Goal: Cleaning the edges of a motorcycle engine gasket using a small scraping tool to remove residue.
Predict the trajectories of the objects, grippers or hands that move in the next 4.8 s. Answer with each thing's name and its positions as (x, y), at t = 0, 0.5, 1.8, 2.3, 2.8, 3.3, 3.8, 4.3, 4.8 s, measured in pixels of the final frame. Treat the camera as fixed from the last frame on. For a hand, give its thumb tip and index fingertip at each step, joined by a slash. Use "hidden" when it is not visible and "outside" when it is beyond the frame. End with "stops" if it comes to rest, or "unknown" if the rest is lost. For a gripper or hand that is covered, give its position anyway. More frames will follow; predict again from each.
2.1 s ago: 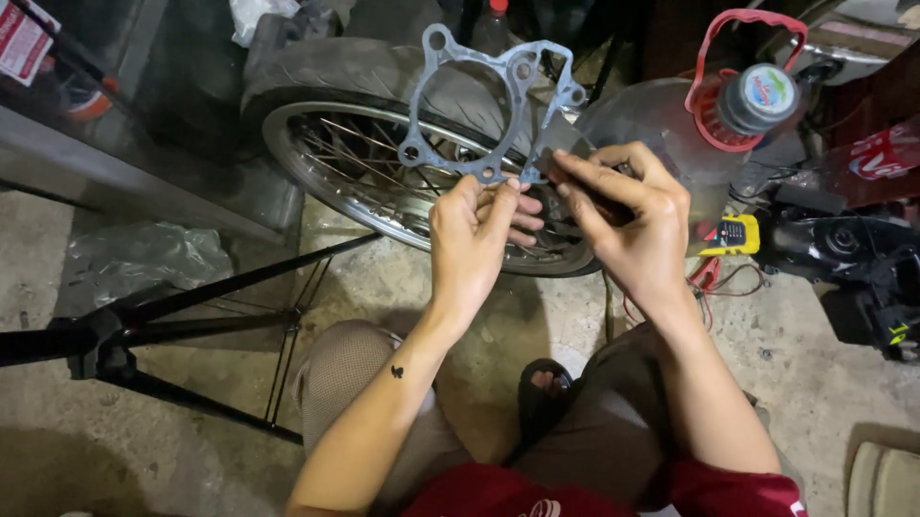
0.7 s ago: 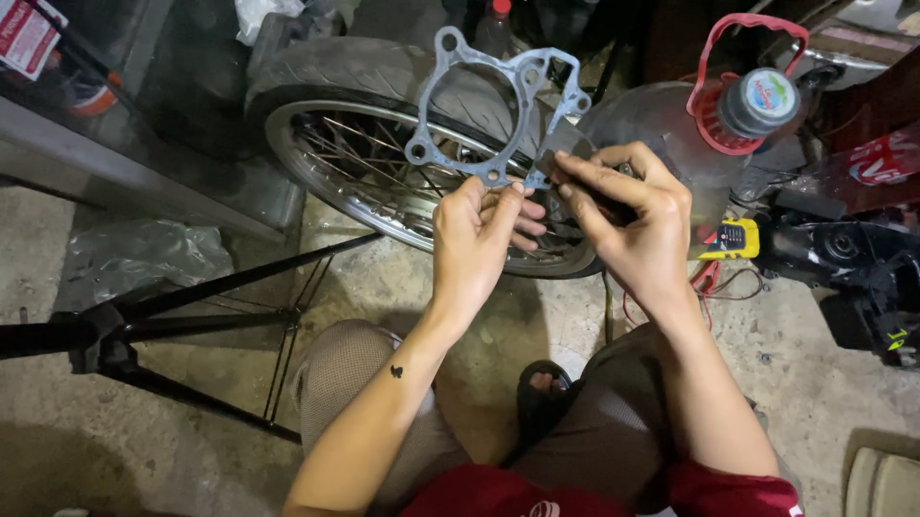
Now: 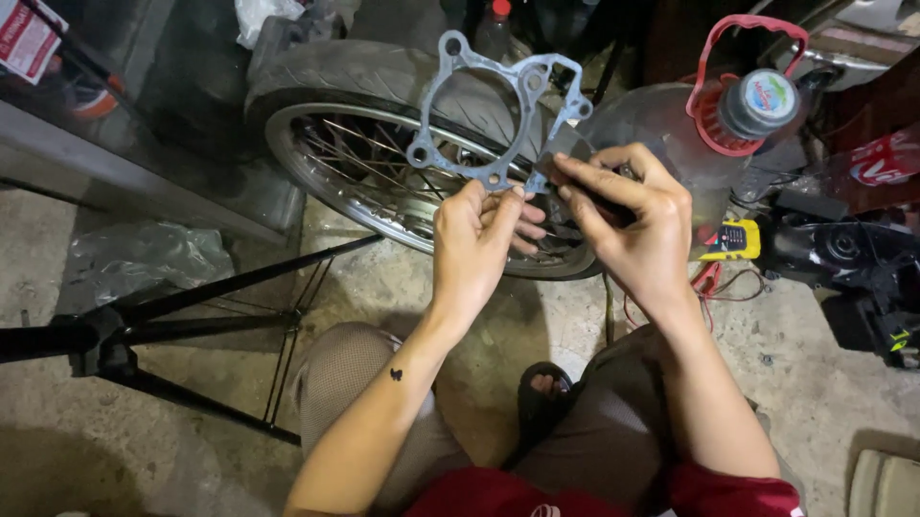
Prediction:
right hand: (565, 188)/(558, 158) (569, 185)/(563, 155) (574, 173)/(571, 141) (569, 181)/(568, 148) (579, 171)/(585, 137) (573, 176)/(578, 141) (565, 175)/(572, 141) (570, 175)/(573, 140) (567, 182)/(565, 149)

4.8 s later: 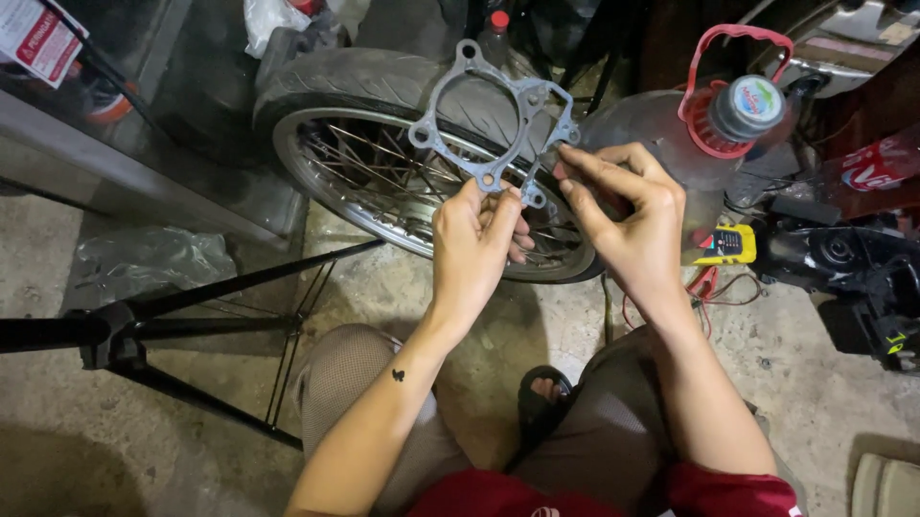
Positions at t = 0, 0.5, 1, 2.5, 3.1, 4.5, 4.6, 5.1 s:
blue-grey engine gasket: (499, 124) (498, 123) (498, 123) (492, 128) (472, 127) stops
small scraper blade with reddish handle: (568, 171) (573, 166) (601, 145) (582, 154) (579, 153) (565, 155) stops
left hand: (515, 193)/(523, 206) (512, 196)/(521, 207) (513, 194)/(521, 205) (516, 200)/(524, 215) (498, 191)/(512, 206) (519, 191)/(534, 226) stops
right hand: (565, 182)/(562, 149) (573, 174)/(569, 140) (604, 163)/(613, 107) (597, 168)/(578, 151) (590, 162)/(574, 140) (586, 170)/(568, 153) stops

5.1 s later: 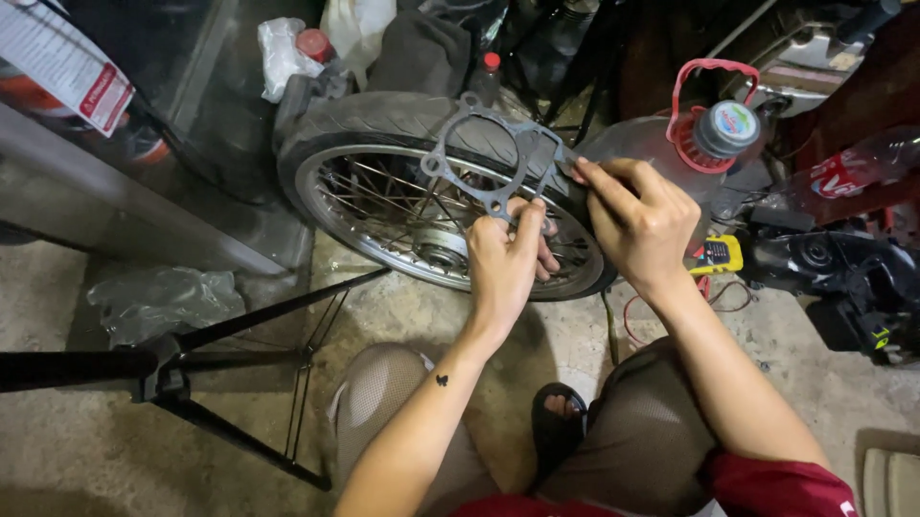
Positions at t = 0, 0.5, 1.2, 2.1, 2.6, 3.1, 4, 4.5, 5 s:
blue-grey engine gasket: (499, 157) (499, 156) (525, 157) (523, 156) (514, 156) stops
small scraper blade with reddish handle: (578, 172) (603, 159) (630, 209) (599, 202) stops
left hand: (541, 209)/(556, 240) (542, 208)/(559, 232) (541, 227)/(572, 221) (578, 213)/(575, 198) (563, 204)/(564, 199) (560, 206)/(561, 209) stops
right hand: (597, 183)/(580, 171) (616, 172)/(602, 150) (621, 197)/(610, 189) (602, 206)/(591, 223) (604, 206)/(599, 220) (602, 209)/(597, 226) (594, 214)/(598, 231) stops

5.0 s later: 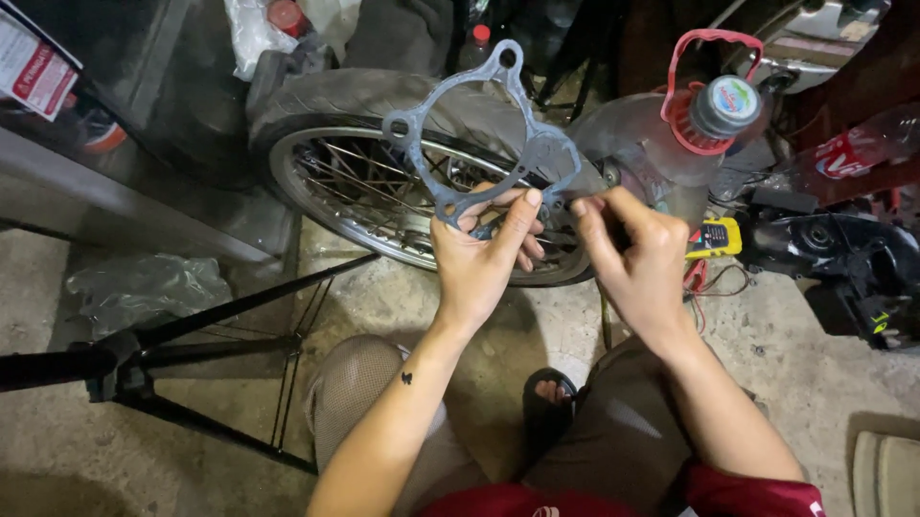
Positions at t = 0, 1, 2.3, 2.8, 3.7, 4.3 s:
blue-grey engine gasket: (486, 138) (492, 143) (492, 144) (492, 145) (461, 137) (459, 139)
small scraper blade with reddish handle: (584, 188) (581, 190) (583, 189) (584, 188) (558, 203) (558, 200)
left hand: (538, 196)/(536, 201) (542, 199)/(541, 205) (544, 200)/(540, 207) (544, 200)/(540, 207) (507, 182)/(515, 199) (510, 182)/(518, 198)
right hand: (578, 203)/(581, 220) (572, 204)/(575, 227) (578, 203)/(583, 223) (579, 203)/(584, 223) (563, 215)/(550, 185) (559, 208)/(552, 181)

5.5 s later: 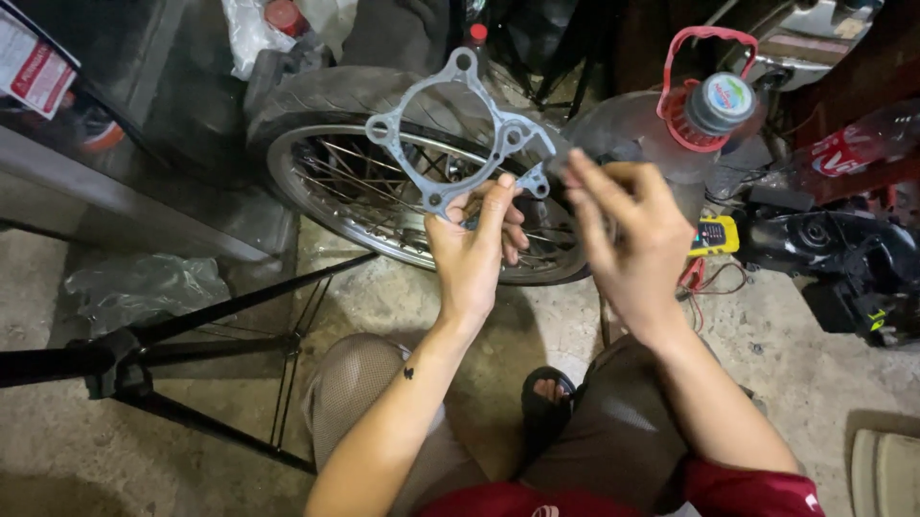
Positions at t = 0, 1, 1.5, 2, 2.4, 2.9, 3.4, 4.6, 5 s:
blue-grey engine gasket: (464, 135) (522, 125) (517, 124) (510, 131) (511, 137) (504, 126) (504, 124) (484, 137) (490, 129)
small scraper blade with reddish handle: (571, 175) (592, 197) (571, 194) (578, 185) (567, 201) (568, 200) (572, 198) (559, 185) (556, 186)
left hand: (510, 179)/(520, 194) (512, 189)/(534, 209) (495, 189)/(519, 219) (481, 181)/(519, 220) (477, 181)/(519, 227) (485, 189)/(517, 222) (489, 191)/(515, 223) (491, 178)/(515, 197) (492, 179)/(523, 218)
right hand: (576, 194)/(570, 156) (607, 201)/(589, 205) (579, 201)/(562, 215) (591, 191)/(573, 205) (576, 208)/(559, 211) (574, 201)/(558, 207) (568, 207)/(553, 223) (555, 210)/(545, 185) (552, 205)/(545, 181)

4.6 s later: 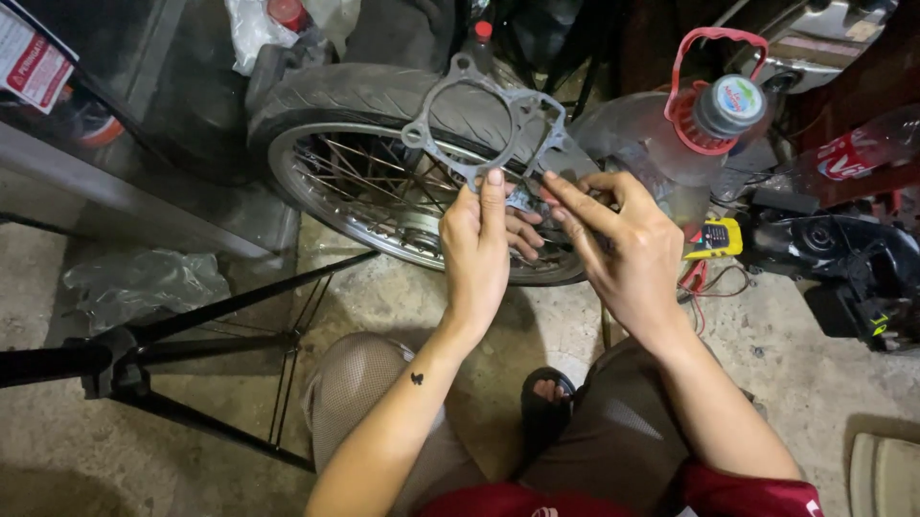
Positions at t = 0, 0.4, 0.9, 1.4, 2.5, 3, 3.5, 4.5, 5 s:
blue-grey engine gasket: (487, 134) (493, 126) (495, 125) (495, 126) (494, 129) (492, 131) (493, 133) (516, 128) (525, 135)
small scraper blade with reddish handle: (563, 184) (560, 185) (551, 201) (546, 201) (546, 210) (542, 211) (557, 198) (570, 188) (594, 174)
left hand: (495, 176)/(519, 196) (496, 177)/(526, 217) (499, 176)/(524, 221) (496, 175)/(525, 221) (497, 179)/(523, 225) (493, 181)/(518, 225) (496, 180)/(525, 225) (490, 172)/(526, 213) (499, 172)/(532, 221)
right hand: (560, 210)/(549, 183) (556, 204)/(549, 180) (552, 218)/(541, 192) (557, 219)/(549, 193) (555, 229)/(542, 201) (549, 232)/(537, 202) (559, 217)/(550, 187) (568, 217)/(564, 185) (596, 193)/(608, 159)

